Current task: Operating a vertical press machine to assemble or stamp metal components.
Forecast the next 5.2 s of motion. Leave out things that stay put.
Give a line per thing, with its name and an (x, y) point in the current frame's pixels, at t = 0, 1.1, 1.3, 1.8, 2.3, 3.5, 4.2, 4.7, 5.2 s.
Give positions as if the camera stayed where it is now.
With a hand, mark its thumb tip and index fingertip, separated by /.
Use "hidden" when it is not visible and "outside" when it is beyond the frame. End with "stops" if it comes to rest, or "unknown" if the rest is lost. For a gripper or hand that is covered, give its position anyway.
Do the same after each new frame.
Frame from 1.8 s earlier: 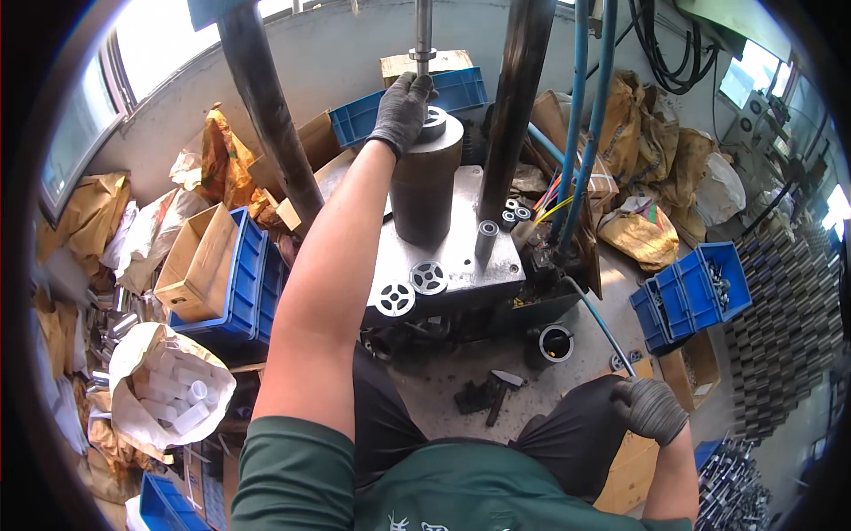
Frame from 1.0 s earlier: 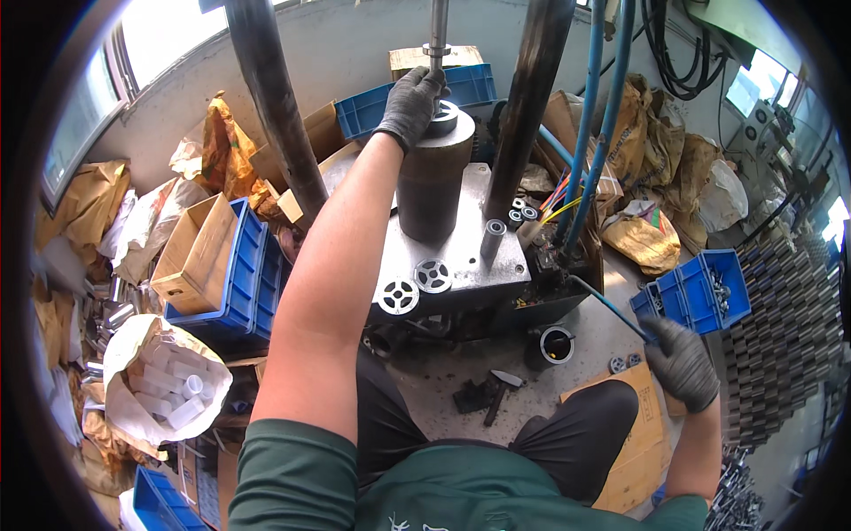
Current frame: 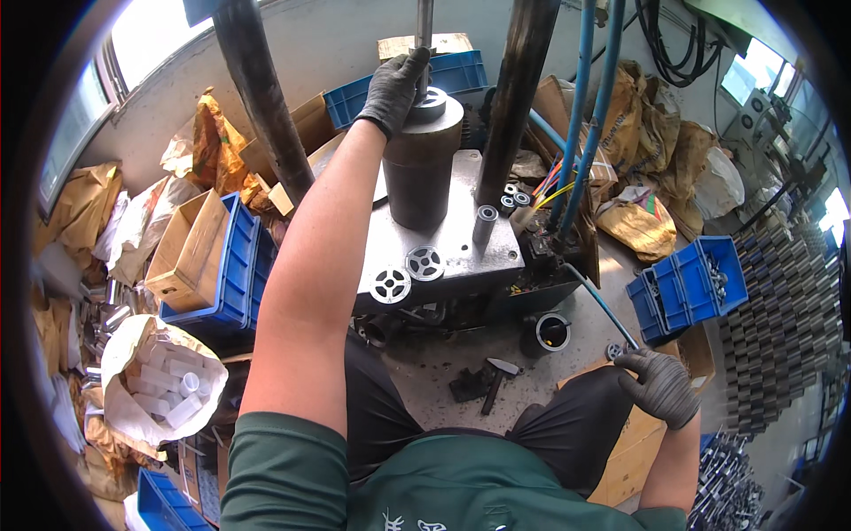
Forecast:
blue press lever with ball knob: (606, 312) (614, 295) (629, 265) (622, 227) (611, 211) (633, 300) stops
steel shaft with fitted rotor: (422, 76) (424, 74) (428, 72) (440, 66) (460, 78) (483, 75) (423, 69) (424, 70) (412, 58)
long steel sleeve tube: (424, 23) (426, 23) (430, 19) (436, 2) (451, 7) outside outside outside outside
small ring bearing: hidden hidden hidden hidden hidden (516, 302) (521, 301) (464, 149) (435, 114)
left hand: (423, 48)/(428, 70) (401, 46)/(425, 67) (404, 44)/(426, 66) (398, 48)/(413, 61) (384, 70)/(380, 53) (517, 297)/(516, 286) (419, 47)/(403, 46) (399, 30)/(410, 55) (342, 19)/(377, 35)
right hand: (625, 377)/(623, 361) (648, 320)/(648, 309) (674, 221)/(677, 213) (652, 135)/(652, 131) (631, 134)/(634, 137) (562, 357)/(572, 322) (515, 315)/(516, 301) (459, 156)/(462, 145) (497, 235)/(501, 225)

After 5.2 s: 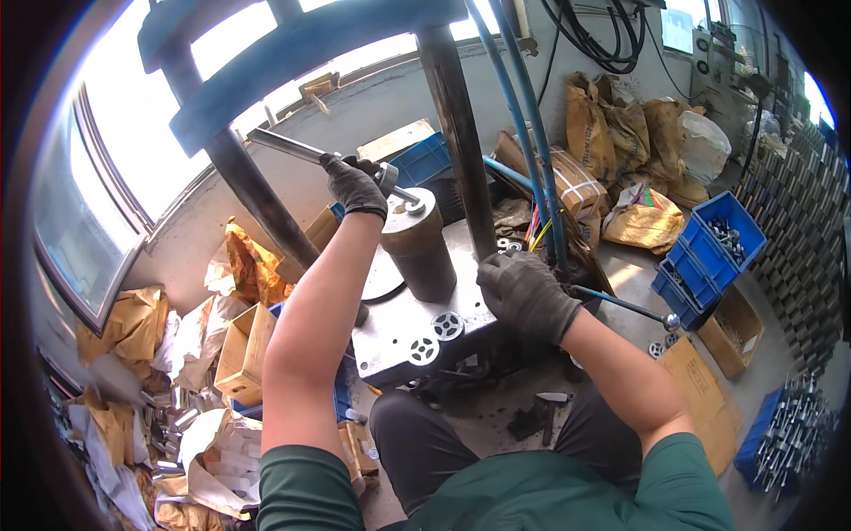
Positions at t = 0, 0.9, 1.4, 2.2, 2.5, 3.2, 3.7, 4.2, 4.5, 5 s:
blue press lever with ball knob: (625, 304) (596, 248) (611, 282) (613, 310) (612, 321) (612, 311) (609, 259) (609, 320) (611, 311) (613, 315)
steel shaft with fitted rotor: (376, 178) (396, 170) stops
long steel sleeve tube: (285, 145) (335, 97) (366, 89) (366, 81) (365, 81) (367, 88) (365, 87) (366, 86) (367, 89) (370, 95)
left hand: (319, 154)/(349, 159) (353, 121)/(379, 139) (375, 107)/(399, 130) (376, 107)/(400, 130) stops
right hand: (484, 288)/(486, 279) (594, 178)/(590, 148) (631, 267)/(630, 257) (641, 355)/(636, 344) (640, 385)/(643, 376) (642, 352)/(634, 336) (615, 200)/(611, 169) (638, 384)/(633, 373) (641, 362)/(634, 348) (640, 364)/(633, 352)

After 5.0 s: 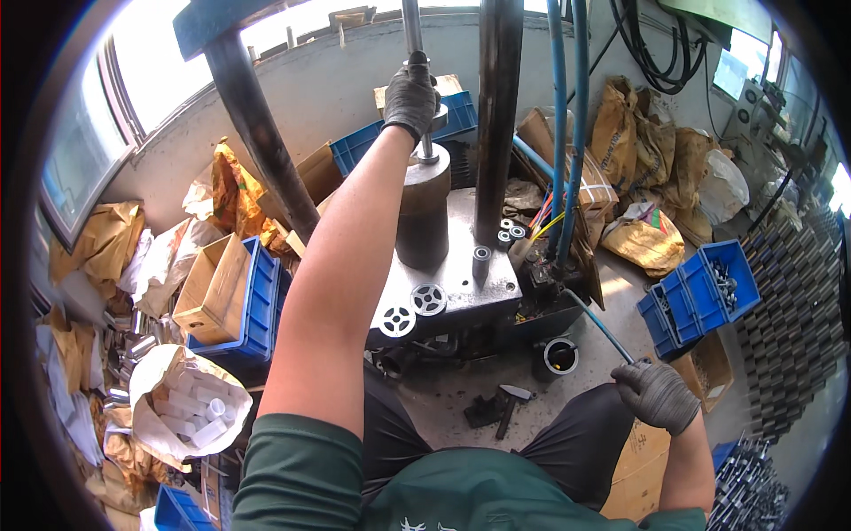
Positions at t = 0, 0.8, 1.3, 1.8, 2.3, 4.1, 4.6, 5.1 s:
blue press lever with ball knob: (605, 331) (617, 286) (618, 264) (612, 311) (617, 318) stops
steel shaft with fitted rotor: (424, 118) (426, 120) (457, 181) (505, 333) (513, 390) outside hidden hidden
long steel sleeve tube: (412, 25) (415, 32) (364, 110) (461, 275) stops
small ring bearing: (428, 158) (427, 158) (484, 269) (530, 373) (523, 436) hidden hidden hidden
left hand: (416, 50)/(432, 82) (421, 51)/(430, 81) (409, 150)/(453, 173) (470, 280)/(488, 295) (494, 328)/(508, 354) (452, 395)/(450, 391) (465, 381)/(469, 369) (296, 498)/(296, 499)
right hand: (622, 390)/(617, 376) (651, 242)/(649, 234) (639, 193)/(642, 174) (662, 294)/(668, 270) (567, 367)/(575, 360) outside (656, 448)/(658, 443) (584, 344)/(581, 345)

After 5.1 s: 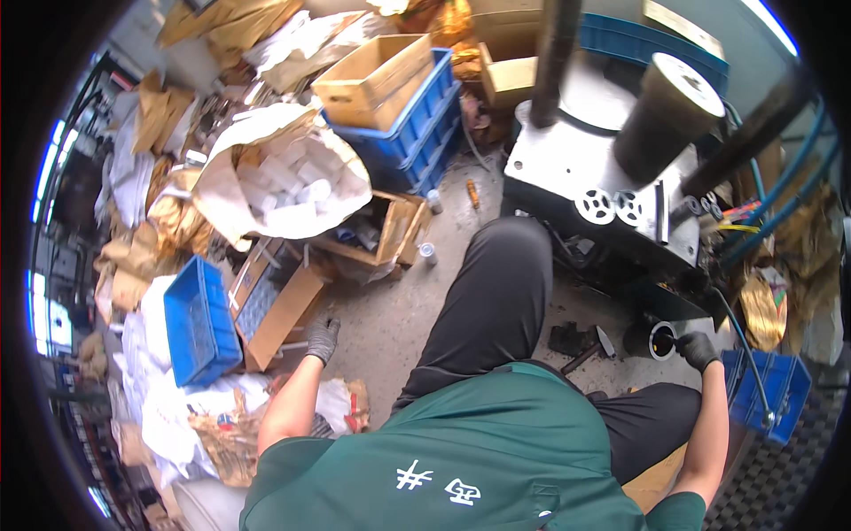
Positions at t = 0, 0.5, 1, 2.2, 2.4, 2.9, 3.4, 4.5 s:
round spoked metal rotor: (628, 207) (628, 207) (628, 207) (628, 207) (627, 208) (627, 209) (622, 211) (613, 197)
bare stepped steel shaft: hidden hidden hidden (429, 214) (660, 240) (700, 209) (661, 160) (643, 142)
left hand: (337, 319)/(336, 321) (321, 424)/(318, 428) (337, 418)/(330, 413) (421, 227)/(430, 208) (678, 243)/(691, 223) (627, 229)/(628, 193) (607, 229)/(620, 195) (613, 215)/(617, 181)
right hand: (683, 347)/(679, 345) (691, 357)/(693, 357) (707, 352)/(709, 348) (651, 297)/(650, 275) (620, 268)/(643, 218) (704, 192)/(709, 189) (648, 153)/(650, 154) (635, 142)/(633, 145)

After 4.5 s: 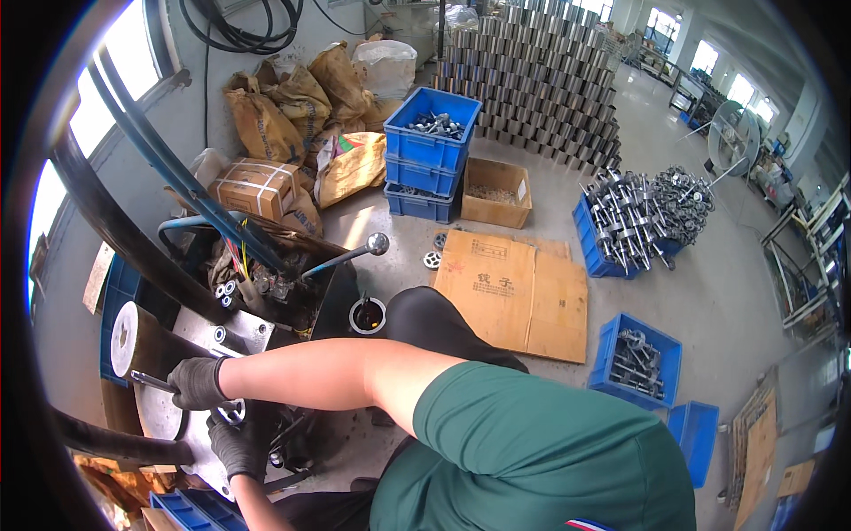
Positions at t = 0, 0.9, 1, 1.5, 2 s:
round spoked metal rotor: (231, 410) (250, 408) (253, 408) (265, 406) (350, 395)
bare stepped steel shaft: (179, 390) (222, 382) (228, 381) (261, 373) (320, 373)
left hand: (246, 410)/(219, 404) (254, 401)/(228, 385) (264, 405)/(230, 380) (286, 407)/(246, 382) (346, 385)/(340, 378)
right hand: (180, 403)/(184, 396) (205, 427)/(209, 427) (217, 412)/(221, 415) (253, 297)/(257, 315) (224, 358)/(214, 331)

